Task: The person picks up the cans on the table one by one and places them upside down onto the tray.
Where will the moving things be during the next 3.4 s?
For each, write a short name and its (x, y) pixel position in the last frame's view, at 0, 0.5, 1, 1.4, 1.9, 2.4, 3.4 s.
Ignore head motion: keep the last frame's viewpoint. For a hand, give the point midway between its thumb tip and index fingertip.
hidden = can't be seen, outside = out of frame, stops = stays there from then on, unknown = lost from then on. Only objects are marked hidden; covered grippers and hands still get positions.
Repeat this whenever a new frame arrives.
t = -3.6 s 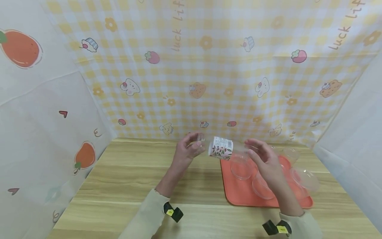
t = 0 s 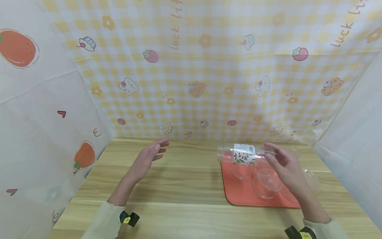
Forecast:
clear plastic can with floral label: (245, 155) (249, 156) (253, 159) (254, 160) (253, 167) (250, 172) (247, 177)
left hand: (161, 144) (155, 149) (153, 154) (153, 155) (150, 156) (144, 159) (145, 160)
right hand: (264, 151) (267, 152) (271, 154) (271, 154) (271, 159) (263, 162) (246, 166)

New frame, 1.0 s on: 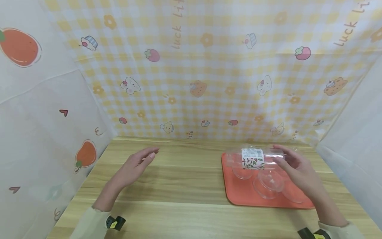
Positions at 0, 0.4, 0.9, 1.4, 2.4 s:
clear plastic can with floral label: (254, 159) (255, 160) (254, 167) (251, 172) (248, 177)
left hand: (154, 153) (154, 154) (151, 156) (145, 158) (146, 160)
right hand: (272, 154) (273, 154) (272, 160) (265, 162) (248, 166)

